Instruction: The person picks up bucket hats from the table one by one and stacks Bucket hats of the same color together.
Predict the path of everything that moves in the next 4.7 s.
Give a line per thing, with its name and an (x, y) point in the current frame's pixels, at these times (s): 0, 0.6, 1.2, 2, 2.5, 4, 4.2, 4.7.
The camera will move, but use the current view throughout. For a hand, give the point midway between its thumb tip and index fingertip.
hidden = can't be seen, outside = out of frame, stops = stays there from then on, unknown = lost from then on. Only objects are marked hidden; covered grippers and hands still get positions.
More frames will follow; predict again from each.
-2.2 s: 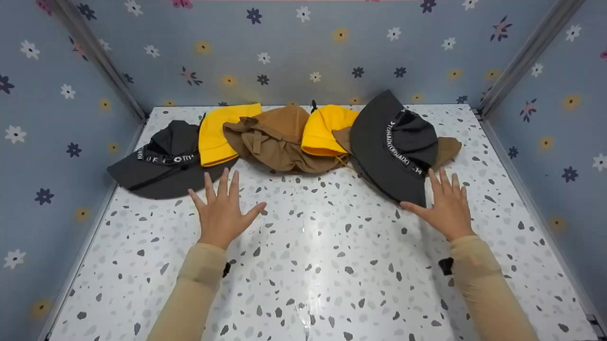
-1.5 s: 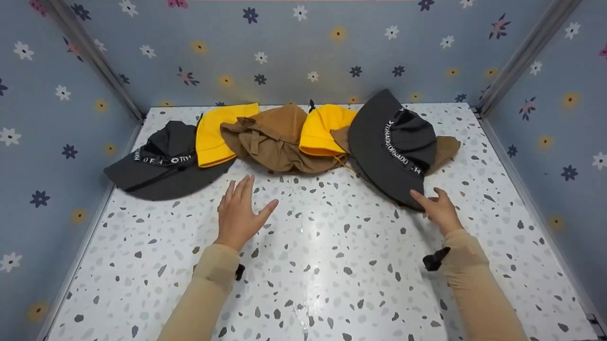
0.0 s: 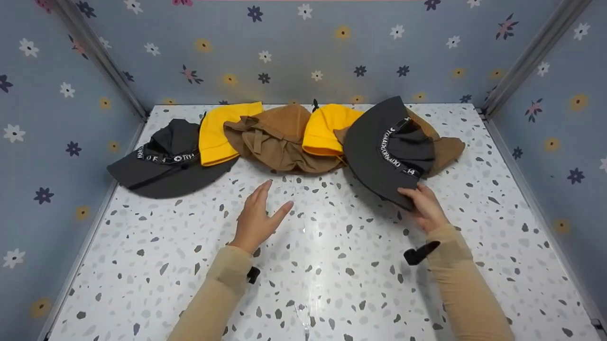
dark gray bucket hat with lettered band: (389, 152) (387, 152) (377, 154) (356, 160) (345, 161) (318, 161) (321, 162) (323, 164)
left hand: (275, 187) (283, 184) (295, 181) (307, 169) (297, 164) (292, 179) (298, 183) (299, 184)
right hand: (397, 180) (399, 167) (387, 166) (374, 176) (370, 179) (382, 168) (379, 168) (378, 172)

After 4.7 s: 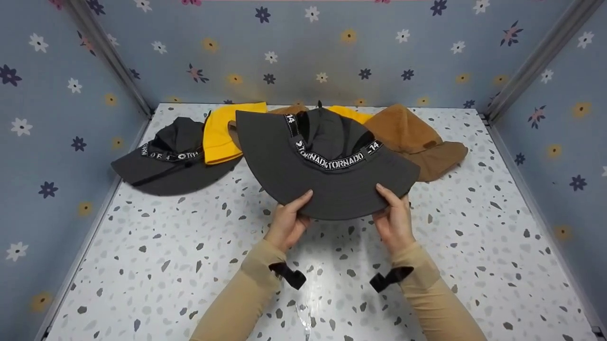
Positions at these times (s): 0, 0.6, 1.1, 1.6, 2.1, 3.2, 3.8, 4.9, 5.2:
dark gray bucket hat with lettered band: (327, 165) (331, 169) (333, 173) (334, 177) (334, 176) (325, 183) (306, 189) (264, 220) (252, 229)
left hand: (303, 184) (302, 184) (294, 183) (289, 180) (291, 181) (268, 177) (239, 175) (175, 193) (166, 198)
right hand: (382, 174) (383, 174) (387, 174) (389, 175) (390, 175) (381, 176) (371, 177) (328, 202) (315, 211)

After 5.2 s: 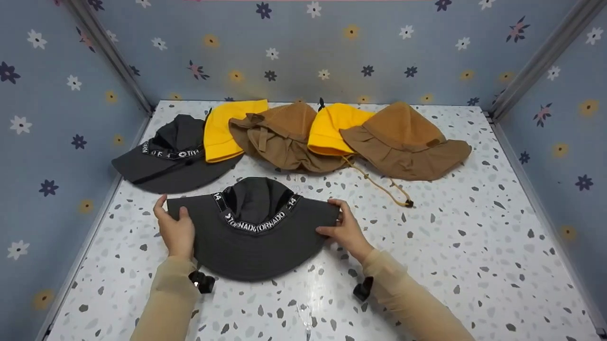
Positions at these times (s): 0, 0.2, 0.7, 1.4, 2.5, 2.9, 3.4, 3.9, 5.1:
brown bucket hat with leather patch: (405, 141) (405, 141) (405, 141) (405, 141) (405, 141) (405, 141) (405, 141) (405, 141) (399, 161)
left hand: (167, 197) (166, 201) (171, 211) (184, 212) (203, 213) (232, 192) (261, 184) (285, 190) (314, 195)
right hand: (316, 210) (312, 213) (309, 218) (312, 221) (317, 211) (347, 182) (372, 172) (385, 169) (381, 181)

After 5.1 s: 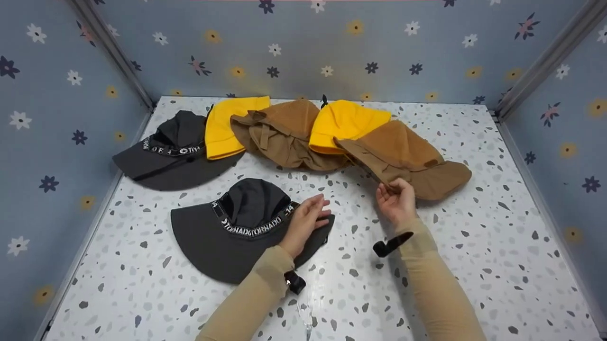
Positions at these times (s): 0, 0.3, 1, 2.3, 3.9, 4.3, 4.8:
brown bucket hat with leather patch: (402, 161) (384, 168) (356, 179) (347, 181) (380, 192) (397, 200) (411, 213)
left hand: (316, 194) (316, 187) (319, 173) (302, 178) (296, 168) (308, 176) (326, 189)
right hand: (384, 180) (376, 190) (350, 208) (393, 182) (438, 181) (457, 187) unknown

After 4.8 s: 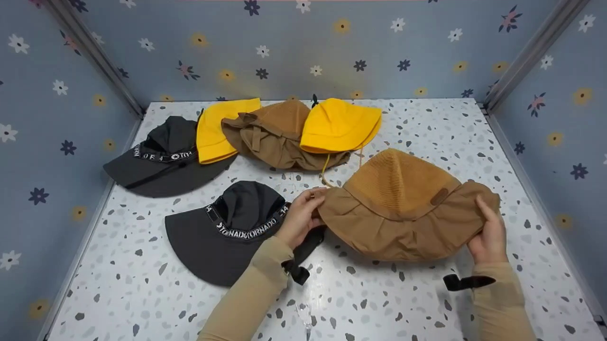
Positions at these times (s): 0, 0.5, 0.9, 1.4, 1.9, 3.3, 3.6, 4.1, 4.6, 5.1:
brown bucket hat with leather patch: (404, 208) (410, 215) (408, 221) (400, 224) stops
left hand: (320, 189) (327, 200) (325, 203) (319, 202) (318, 203) (298, 190) (285, 181) (273, 167) (272, 158) (279, 155)

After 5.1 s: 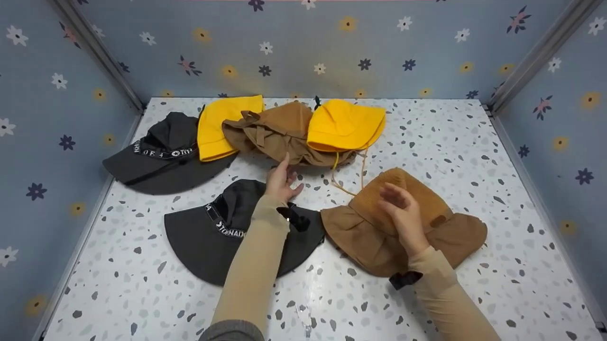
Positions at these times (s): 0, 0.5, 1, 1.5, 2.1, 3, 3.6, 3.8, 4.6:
brown ruffled bucket hat with bow: (283, 135) (284, 139) (279, 141) (268, 141) (279, 151) (276, 156) (264, 154) (260, 153) (293, 149)
left hand: (281, 154) (280, 152) (277, 151) (272, 152) (280, 159) (255, 153) (238, 153) (236, 154) (267, 152)
right hand: (375, 188) (347, 178) (333, 169) (326, 159) (318, 154) (313, 165) (306, 164) (306, 161) (326, 162)

